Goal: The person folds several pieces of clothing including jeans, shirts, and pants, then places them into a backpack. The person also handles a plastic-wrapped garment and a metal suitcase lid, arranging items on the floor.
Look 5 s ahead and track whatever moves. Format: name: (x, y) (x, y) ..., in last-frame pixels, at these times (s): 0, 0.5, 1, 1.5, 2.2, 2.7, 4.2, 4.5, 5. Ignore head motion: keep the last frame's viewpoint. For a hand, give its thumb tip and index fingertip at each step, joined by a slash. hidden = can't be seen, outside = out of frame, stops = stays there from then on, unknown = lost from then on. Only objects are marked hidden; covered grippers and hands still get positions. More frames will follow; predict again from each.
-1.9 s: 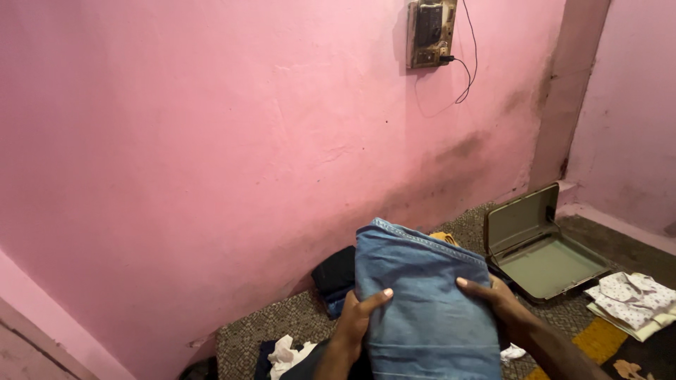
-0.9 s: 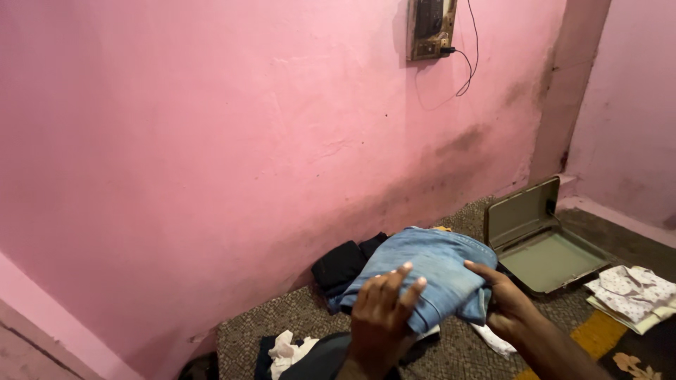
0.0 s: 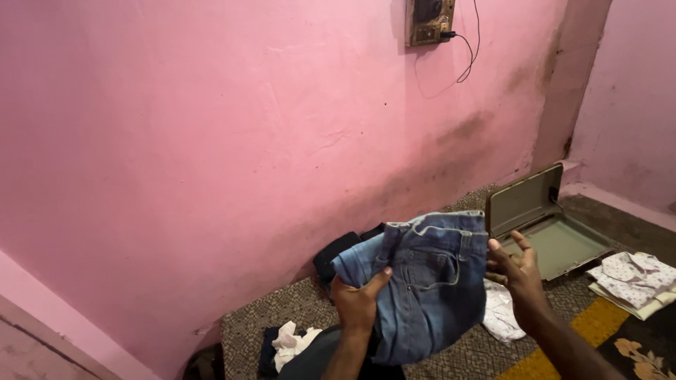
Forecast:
light blue jeans: (425, 285) (451, 312) (475, 328) (488, 332) (495, 329) (487, 333) (481, 322) stops
left hand: (387, 269)/(377, 257) (403, 292)/(403, 279) (419, 300)/(428, 305) (422, 314)/(451, 324) (412, 314)/(448, 322) (412, 314)/(445, 318) (434, 312)/(442, 294) (444, 316)/(445, 289) (435, 308)/(442, 287)
right hand: (493, 247)/(510, 237) (500, 274)/(477, 293) (510, 288)/(495, 306) (523, 297)/(512, 309) (557, 302)/(537, 289) (572, 321)/(534, 293) (508, 286)/(500, 308) (514, 289)/(499, 303) (534, 301)/(510, 318)

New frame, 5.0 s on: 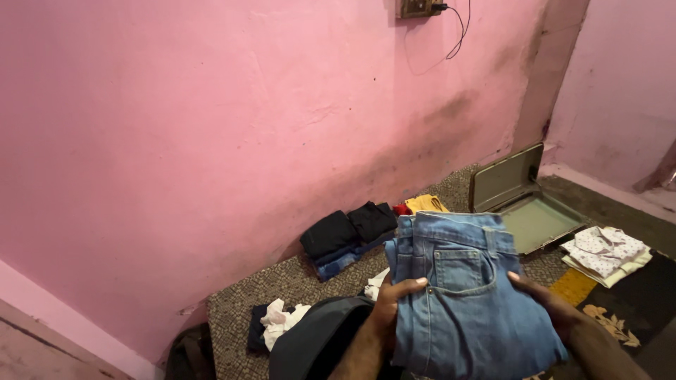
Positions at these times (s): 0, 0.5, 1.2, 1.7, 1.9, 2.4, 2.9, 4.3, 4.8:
light blue jeans: (468, 296) (462, 283) (453, 274) (458, 256) (442, 265) (425, 273) (430, 280) (411, 308) (453, 317)
left hand: (420, 283)/(427, 264) (408, 270)/(419, 259) (378, 251)/(354, 227) (459, 276)/(426, 238) (449, 276)/(434, 246) (394, 270)/(399, 254) (379, 283)/(400, 273) (398, 289)/(425, 296) (423, 319)/(448, 309)
right hand: (514, 275)/(490, 292) (503, 260)/(493, 271) (495, 267)/(488, 261) (462, 260)/(477, 242) (436, 281)/(457, 240) (449, 266)/(449, 239) (505, 275)/(478, 282) (436, 356)/(427, 302) (493, 349)/(483, 312)

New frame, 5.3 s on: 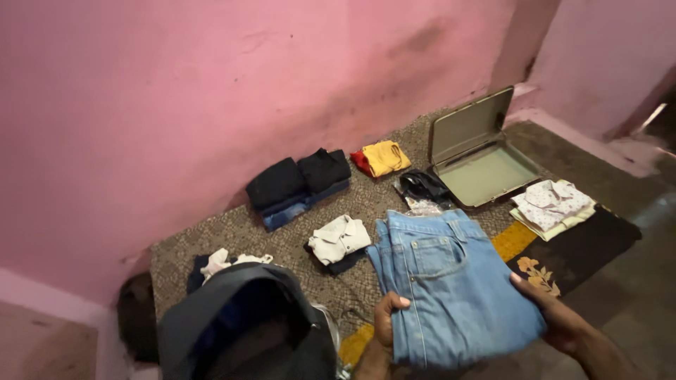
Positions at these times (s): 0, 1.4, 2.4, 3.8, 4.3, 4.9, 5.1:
light blue jeans: (454, 287) (395, 291) (382, 286) (382, 286) (382, 286) (391, 298) (388, 287)
folded cream polo shirt stacked with a dark garment: (338, 242) (338, 242) (338, 242) (383, 216) stops
left hand: (402, 301)/(432, 295) (377, 303)/(357, 290) (334, 279)/(326, 286) (377, 225)/(368, 225) (357, 264)/(345, 272) (374, 310)/(368, 322) (372, 295)/(368, 302)
right hand: (516, 277)/(499, 287) (423, 283)/(422, 273) (383, 247)/(390, 240) (400, 220)/(401, 220) (411, 290)/(416, 286) (401, 283)/(407, 290) (399, 277)/(402, 285)

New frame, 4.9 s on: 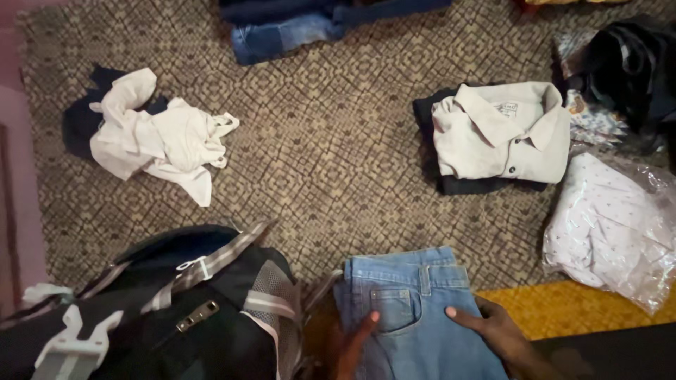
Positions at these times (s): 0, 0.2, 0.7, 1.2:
light blue jeans: (414, 319) (416, 316) (394, 210) (332, 104)
left hand: (372, 311)/(356, 314) (376, 312)/(366, 305) (353, 196)/(332, 202) (291, 89)/(283, 98)
right hand: (450, 310)/(453, 310) (453, 307)/(450, 307) (437, 201)/(433, 204) (371, 97)/(376, 89)

